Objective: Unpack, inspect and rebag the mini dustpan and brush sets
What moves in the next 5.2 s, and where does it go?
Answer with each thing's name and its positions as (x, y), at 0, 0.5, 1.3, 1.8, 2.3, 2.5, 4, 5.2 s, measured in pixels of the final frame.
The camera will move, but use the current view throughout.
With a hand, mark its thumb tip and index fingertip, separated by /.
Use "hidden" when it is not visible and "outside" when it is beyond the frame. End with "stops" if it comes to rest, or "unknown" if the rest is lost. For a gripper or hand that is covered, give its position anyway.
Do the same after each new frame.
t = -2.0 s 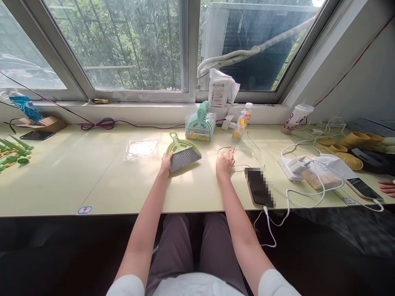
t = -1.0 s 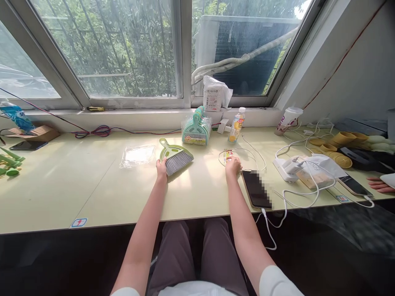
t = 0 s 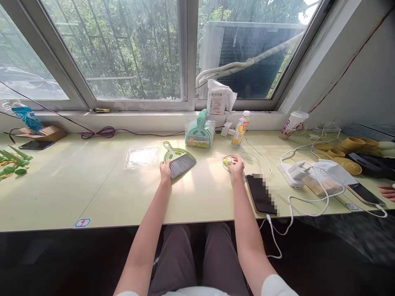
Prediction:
light green mini dustpan: (177, 160) (181, 159) (192, 160) (190, 157) (193, 157) (192, 158) (198, 159) (190, 160)
light green brush with grey bristles: (180, 162) (183, 162) (193, 162) (191, 158) (194, 159) (193, 160) (199, 160) (192, 160)
yellow printed label card: (230, 160) (215, 157) (194, 169) (192, 164) (196, 164) (196, 164) (203, 164) (197, 163)
clear plastic bag: (143, 158) (143, 158) (143, 158) (143, 158) (143, 158) (147, 158) hidden (171, 151)
left hand: (169, 160)/(167, 161) (175, 159)/(172, 160) (189, 167)/(185, 159) (185, 165)/(180, 159) (166, 162)/(163, 155) (165, 167)/(166, 159) unknown
right hand: (229, 166)/(231, 158) (217, 158)/(216, 156) (198, 165)/(202, 165) (201, 161)/(200, 160) (197, 165)/(199, 163) (197, 166)/(198, 164) (204, 164)/(205, 161) (197, 162)/(198, 161)

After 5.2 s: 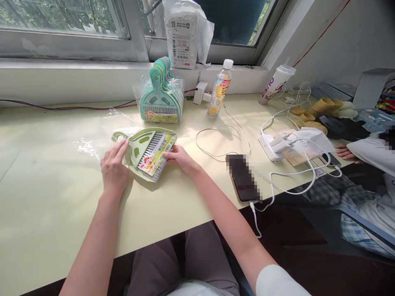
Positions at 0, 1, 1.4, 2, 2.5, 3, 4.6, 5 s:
light green mini dustpan: (147, 151) (143, 147) (149, 140) (150, 135) (148, 136) (137, 146) (148, 127) (154, 108)
light green brush with grey bristles: (150, 151) (148, 147) (152, 142) (153, 137) (149, 138) (139, 148) (149, 129) (154, 110)
yellow printed label card: (158, 155) (156, 154) (158, 149) (159, 146) (155, 147) (147, 155) (150, 137) (155, 116)
clear plastic bag: (108, 140) (135, 134) (147, 135) (149, 135) (148, 140) (139, 152) (148, 129) (154, 109)
left hand: (123, 162)/(129, 141) (129, 152)/(134, 145) (140, 155)/(149, 150) (148, 160)/(155, 150) (147, 158)/(154, 149) (136, 155)/(136, 151) (135, 144)/(137, 143) (142, 122)/(137, 111)
right hand: (158, 153)/(161, 150) (159, 152)/(159, 147) (161, 149)/(163, 145) (162, 148)/(167, 143) (161, 150)/(165, 143) (168, 146)/(165, 146) (175, 139)/(171, 133) (175, 121)/(180, 110)

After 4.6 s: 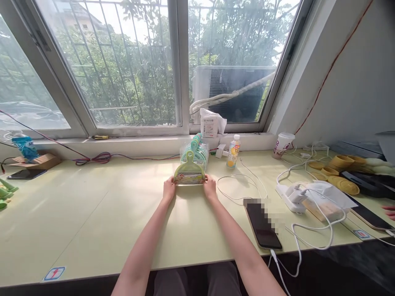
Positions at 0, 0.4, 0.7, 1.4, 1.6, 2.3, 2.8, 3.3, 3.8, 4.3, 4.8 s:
light green mini dustpan: (189, 171) (193, 160) (194, 159) (195, 160) (195, 160) (193, 160) (187, 175) (184, 182) (190, 176) (192, 178) (198, 174)
light green brush with grey bristles: (189, 173) (192, 161) (194, 161) (195, 161) (195, 161) (193, 161) (188, 178) (185, 184) (193, 177) (195, 179) (200, 176)
yellow printed label card: (189, 178) (192, 165) (193, 165) (194, 165) (194, 165) (193, 166) (188, 185) (187, 191) (196, 184) (197, 185) (202, 181)
clear plastic bag: (189, 173) (193, 161) (194, 160) (195, 160) (195, 160) (193, 160) (187, 179) (184, 186) (189, 179) (185, 180) (157, 176)
left hand: (179, 182)/(180, 181) (183, 168)/(181, 161) (185, 168)/(178, 161) (183, 191)/(183, 186) (183, 191)/(183, 187) (183, 190)/(184, 186) (177, 180)/(172, 175) (178, 182)/(178, 181) (180, 180)/(185, 183) (177, 177)/(180, 179) (157, 179)/(135, 183)
right hand: (204, 181)/(201, 177) (205, 169)/(208, 162) (204, 169)/(209, 163) (204, 188)/(208, 181) (204, 189)/(208, 181) (204, 168)/(207, 166) (202, 177)/(199, 176) (193, 188)/(193, 189) (198, 180)/(202, 180) (197, 182)/(202, 178) (203, 179)/(208, 177)

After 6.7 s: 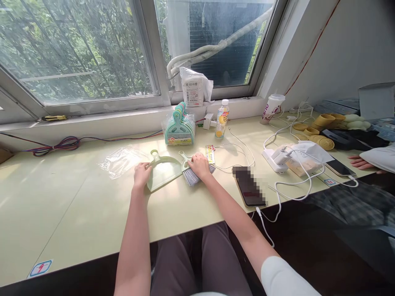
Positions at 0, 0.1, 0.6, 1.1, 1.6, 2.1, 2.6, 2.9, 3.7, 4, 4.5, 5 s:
light green mini dustpan: hidden (163, 171) (165, 175) (185, 179) (183, 179) (182, 172) (176, 164) (173, 164) (172, 156) (176, 157) (175, 166) (173, 167)
light green brush with grey bristles: (192, 171) (193, 171) (201, 171) (185, 178) (184, 180) (182, 174) (178, 167) (173, 167) (174, 157) (178, 158) (176, 166) (174, 167)
yellow printed label card: (210, 154) (210, 154) (210, 154) (210, 154) (210, 154) (210, 154) (204, 149) (172, 158) (174, 164) (178, 163) (179, 168) (176, 170)
clear plastic bag: (122, 161) (122, 161) (122, 161) (122, 161) (122, 161) (122, 161) (122, 161) (122, 161) (122, 161) (122, 161) (137, 167) (149, 157)
right hand: (189, 160)/(192, 162) (191, 160)/(194, 161) (195, 162)/(198, 161) (181, 165)/(185, 166) (181, 166)/(184, 169) (189, 154)/(189, 157) (205, 154)/(201, 153) (186, 159)/(181, 161) (178, 162)/(180, 159) (182, 162)/(184, 158) (181, 166)/(182, 162) (179, 167)/(181, 163)

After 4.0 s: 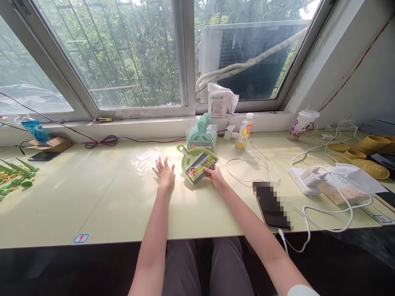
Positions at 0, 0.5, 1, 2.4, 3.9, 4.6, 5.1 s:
light green mini dustpan: (197, 163) (195, 171) (193, 172) (200, 160) (193, 161) (198, 164) (203, 156)
light green brush with grey bristles: (199, 164) (196, 171) (194, 172) (201, 162) (194, 163) (198, 165) (203, 158)
clear plastic bag: (146, 161) (162, 167) (174, 159) (198, 159) (193, 163) (198, 165) (203, 158)
left hand: (174, 165)/(170, 159) (172, 168)/(167, 165) (173, 165)/(178, 162) (196, 169)/(198, 163) (185, 168)/(187, 166) (193, 173)/(193, 167) (195, 171)/(196, 165)
right hand: (203, 168)/(205, 165) (201, 171)/(202, 168) (199, 173)/(201, 169) (204, 167)/(207, 163) (206, 166)/(205, 165) (208, 167)/(210, 159) (213, 163)/(219, 159)

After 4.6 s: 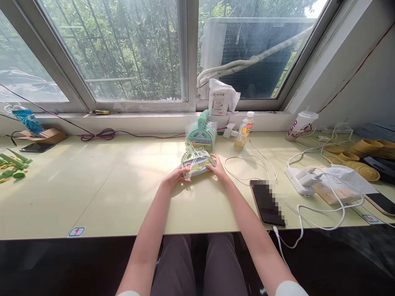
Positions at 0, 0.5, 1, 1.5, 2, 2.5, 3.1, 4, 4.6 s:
light green mini dustpan: (196, 160) (202, 153) (198, 156) (170, 154) (152, 151) stops
light green brush with grey bristles: (197, 162) (202, 155) (198, 157) (170, 156) (153, 152) stops
yellow printed label card: (198, 167) (202, 160) (199, 163) (171, 160) (154, 156) stops
clear plastic bag: (196, 162) (202, 154) (198, 157) (170, 155) (152, 152) stops
bagged teal dustpan and brush set: (201, 135) (201, 135) (201, 135) (201, 135) (201, 135) (204, 136) (211, 146) (195, 158) (193, 165)
left hand: (191, 170)/(192, 164) (194, 167)/(195, 161) (190, 165)/(188, 161) (164, 160)/(159, 157) (146, 153)/(141, 156) (196, 142)/(190, 138) (199, 155)/(197, 150) (183, 159)/(188, 162) (174, 155)/(171, 151)
right hand: (206, 164)/(209, 156) (212, 160)/(218, 157) (208, 163)/(213, 157) (212, 155)/(210, 153) (206, 162)/(203, 160) (205, 163)/(202, 161) (207, 161)/(206, 153) (202, 161)/(206, 159) (200, 165)/(201, 158)

